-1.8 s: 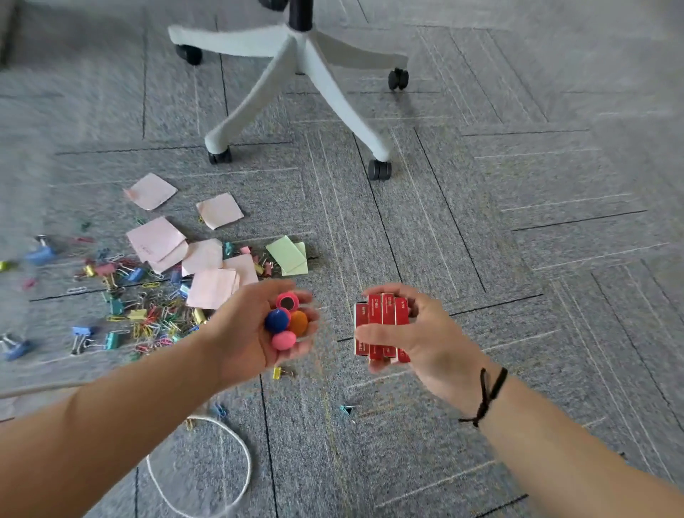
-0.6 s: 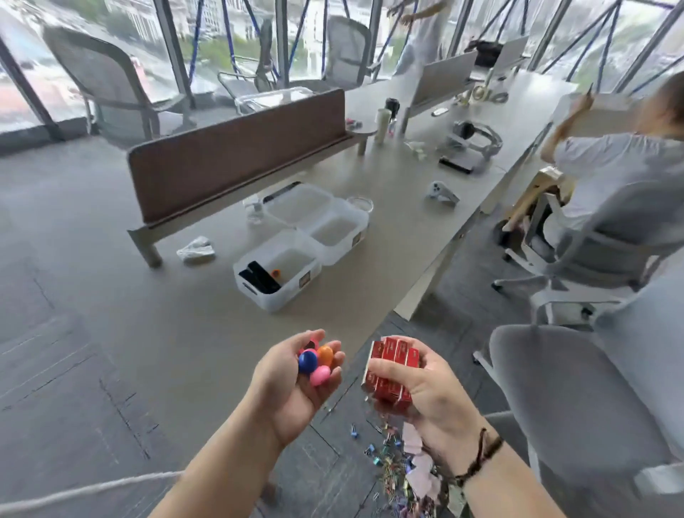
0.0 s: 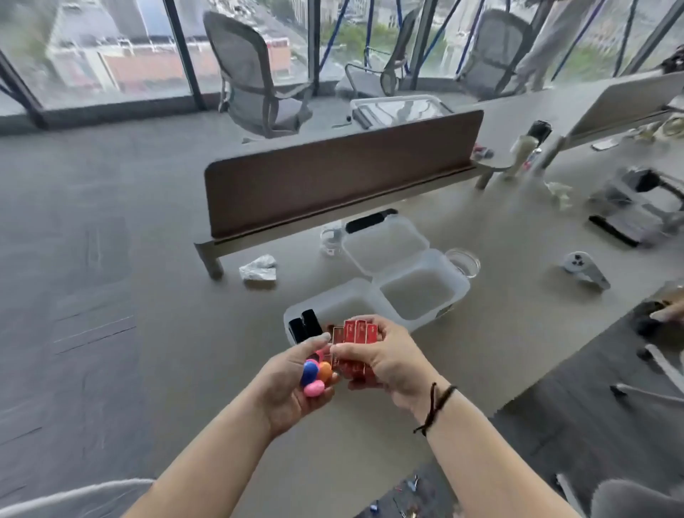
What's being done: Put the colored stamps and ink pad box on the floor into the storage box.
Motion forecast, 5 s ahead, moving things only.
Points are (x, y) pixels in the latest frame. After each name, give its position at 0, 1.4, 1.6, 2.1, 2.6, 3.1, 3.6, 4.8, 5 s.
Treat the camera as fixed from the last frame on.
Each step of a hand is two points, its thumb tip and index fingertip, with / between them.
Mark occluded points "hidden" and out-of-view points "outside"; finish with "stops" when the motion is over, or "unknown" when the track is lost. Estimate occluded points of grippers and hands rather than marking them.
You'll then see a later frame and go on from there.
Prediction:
bunch of colored round stamps: (315, 376) (310, 339) (313, 342) (312, 344) (305, 346) (307, 350) (318, 350) (310, 342) (311, 340)
stack of red ink pad boxes: (359, 347) (349, 309) (350, 308) (347, 304) (356, 301) stops
small red box with white label: (337, 342) (317, 314) (319, 319) (317, 322) (310, 323) (314, 326) (329, 319) (362, 293) (362, 293)
small red box: hidden hidden hidden hidden (336, 317) (346, 344) stops
left hand: (335, 339)/(334, 356) (313, 296)/(324, 306) (316, 301)/(325, 310) (315, 304)/(324, 313) (310, 307)/(320, 313) (311, 310)/(321, 318) (330, 306)/(331, 314) (306, 306)/(319, 317) (303, 303)/(320, 315)
right hand: (330, 353)/(344, 328) (349, 316)/(356, 297) (353, 311)/(359, 299) (350, 307)/(360, 294) (342, 323)/(339, 317) (351, 331)/(333, 340) (327, 323)/(325, 306) (345, 311)/(344, 308) (342, 311)/(342, 301)

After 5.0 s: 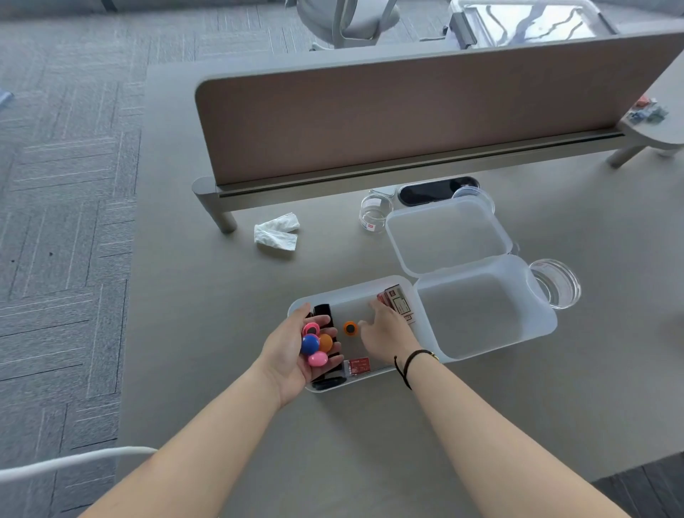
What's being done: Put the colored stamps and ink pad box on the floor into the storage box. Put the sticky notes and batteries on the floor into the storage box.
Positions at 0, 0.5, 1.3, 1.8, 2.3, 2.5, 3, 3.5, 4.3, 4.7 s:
bunch of colored round stamps: (316, 345) (335, 331) (347, 322) (347, 322) (347, 322) (347, 322) hidden hidden hidden hidden
left hand: (311, 306)/(332, 324) (318, 286)/(342, 311) (307, 291)/(330, 312) (305, 331)/(321, 343) (362, 500)/(368, 510) outside outside outside outside outside
right hand: (363, 320)/(369, 301) (352, 302)/(345, 315) (359, 325)/(354, 327) (400, 340)/(389, 334) outside outside outside outside outside outside

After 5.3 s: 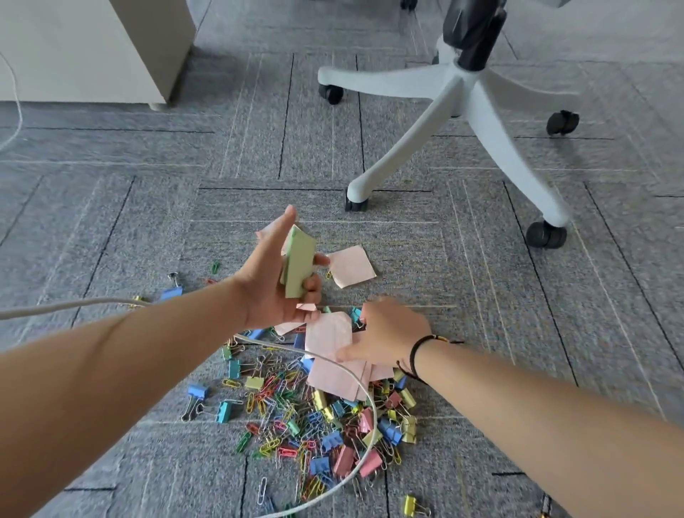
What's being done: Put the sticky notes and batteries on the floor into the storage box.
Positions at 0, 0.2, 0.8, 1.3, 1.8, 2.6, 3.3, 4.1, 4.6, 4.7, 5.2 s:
green sticky note: (297, 262) (284, 279) (286, 296) (295, 275) (302, 292) (293, 257) hidden hidden hidden hidden hidden
green sticky note: hidden hidden (318, 356) (327, 338) stops
bunch of pink sticky notes: (340, 374) (345, 376) (372, 322) (372, 322) (347, 308) (353, 264) (303, 270) (297, 286) (300, 285) (303, 282) (310, 275)
pink sticky note: (277, 287) (277, 287) (277, 287) (290, 300) (302, 313) (316, 276) hidden hidden hidden hidden hidden
left hand: (301, 215)/(329, 267) (308, 251)/(319, 280) (306, 301)/(309, 303) (300, 299)/(297, 288) (305, 340)/(297, 290) (315, 269)/(329, 272) (311, 227)/(337, 248) (296, 213)/(349, 261) (309, 219)/(345, 265) (303, 214)/(346, 265) (318, 274)/(325, 270)
right hand: (335, 357)/(368, 324) (348, 360)/(369, 342) (372, 313)/(376, 320) (371, 309)/(372, 323) (332, 315)/(346, 308) (361, 264)/(355, 268) (302, 294)/(323, 250) (285, 331)/(307, 282) (287, 326)/(310, 264) (292, 319)/(312, 267) (329, 266)/(358, 257)

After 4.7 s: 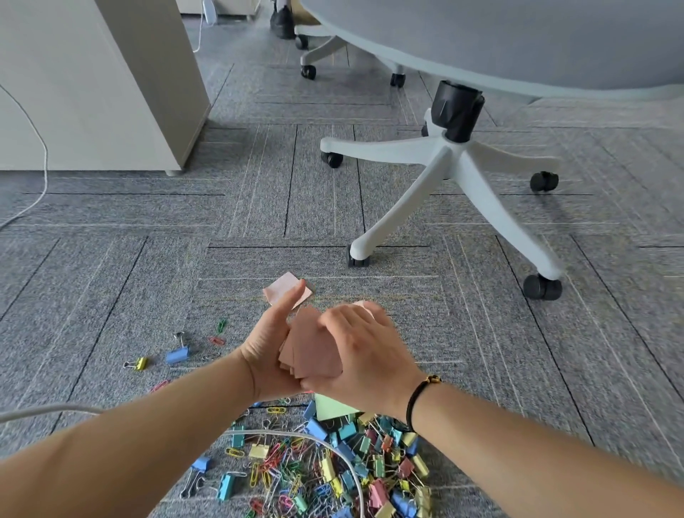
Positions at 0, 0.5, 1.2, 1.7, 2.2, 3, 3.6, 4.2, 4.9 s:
green sticky note: hidden hidden hidden (306, 344) (307, 354) (297, 324) (263, 328) (247, 319) (242, 329)
bunch of pink sticky notes: (312, 344) (318, 336) (332, 352) (336, 348) (343, 346) (326, 343) (289, 351) (271, 338) (269, 347)
pink sticky note: (359, 321) (359, 321) (359, 321) (359, 321) (359, 321) (359, 321) (342, 323) (335, 331) (328, 355)
left hand: (314, 280)/(354, 325) (327, 335)/(333, 329) (342, 341)/(346, 334) (316, 306)/(348, 327) (336, 333)/(341, 322) (334, 340)/(327, 335) (283, 356)/(275, 321) (265, 343)/(258, 312) (258, 353)/(248, 321)
right hand: (302, 384)/(321, 329) (338, 328)/(365, 317) (354, 346)/(359, 347) (357, 349)/(366, 349) (363, 344)/(376, 346) (347, 350)/(356, 353) (357, 332)/(346, 298) (335, 327)/(351, 331) (340, 363)/(352, 362)

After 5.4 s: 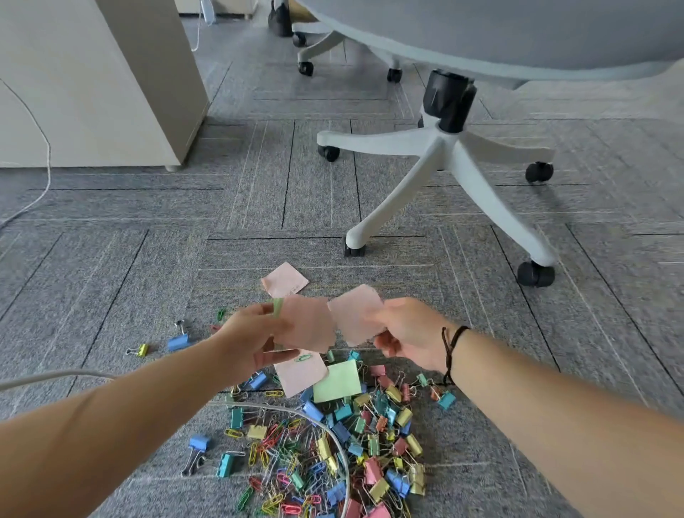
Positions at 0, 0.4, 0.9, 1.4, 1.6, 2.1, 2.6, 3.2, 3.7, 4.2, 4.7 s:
green sticky note: (278, 307) (287, 304) (249, 305) (230, 309) (222, 309) (210, 313) (253, 306) hidden hidden hidden hidden
green sticky note: (337, 381) (337, 381) (337, 381) (322, 387) (298, 396) (303, 375) (327, 361) (307, 315) (294, 331) (209, 337) (225, 338)
bunch of pink sticky notes: (303, 323) (306, 318) (276, 324) (257, 326) (253, 326) (239, 330) (280, 325) (286, 338) (283, 312) (203, 317) (221, 317)
pink sticky note: (357, 314) (332, 315) hidden hidden hidden hidden hidden hidden hidden hidden hidden
pink sticky note: (300, 373) (300, 373) (300, 373) (300, 373) (300, 373) (279, 349) (305, 373) (271, 300) hidden hidden hidden
left hand: (295, 332)/(291, 317) (306, 324)/(297, 305) (266, 325)/(259, 315) (246, 329)/(234, 319) (238, 329)/(230, 321) (228, 333)/(218, 327) (269, 327)/(261, 319) (280, 336)/(281, 324) (285, 329)/(277, 314) (194, 333)/(180, 320) (214, 334)/(204, 325)
right hand: (364, 318)/(366, 323) (312, 324)/(349, 340) (324, 377)/(342, 350) (320, 383)/(333, 374) (297, 391)/(309, 383) (306, 367)/(309, 361) (334, 363)/(337, 368) (312, 313)/(316, 295) (294, 327)/(320, 296) (268, 287)/(307, 278) (289, 294)/(290, 285)

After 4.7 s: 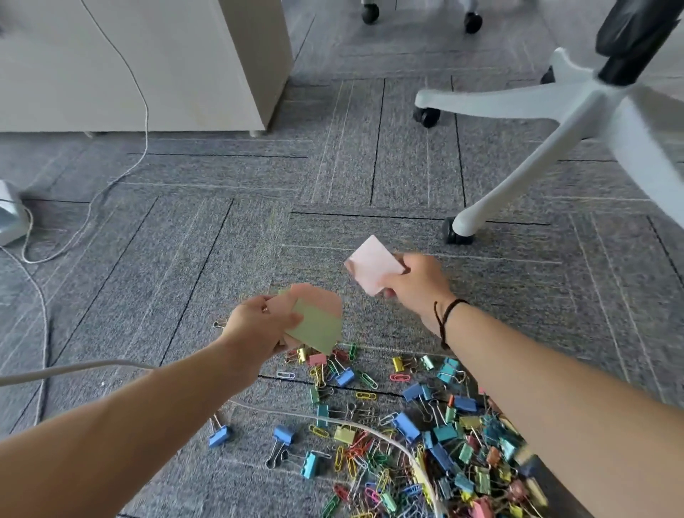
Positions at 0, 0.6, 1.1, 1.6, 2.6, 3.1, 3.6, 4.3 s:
bunch of pink sticky notes: (310, 302) (418, 311) (456, 369) (592, 461) (452, 357) (419, 296) (397, 312) (251, 299)
pink sticky note with writing: (373, 265) (442, 320) (472, 382) (614, 486) (462, 363) (427, 301) (405, 317) (264, 301)
black and orange battery: hidden hidden outside outside (608, 463) outside (570, 442) hidden
left hand: (303, 321)/(292, 308) (425, 336)/(412, 309) (458, 388)/(438, 358) (608, 479)/(570, 429) (450, 371)/(427, 348) (416, 304)/(394, 288) (393, 321)/(372, 302) (229, 297)/(197, 285)
right hand: (382, 282)/(384, 272) (450, 326)/(467, 312) (585, 414)/(599, 413) outside (558, 444)/(564, 435) (637, 396)/(632, 395) (526, 402)/(517, 409) outside

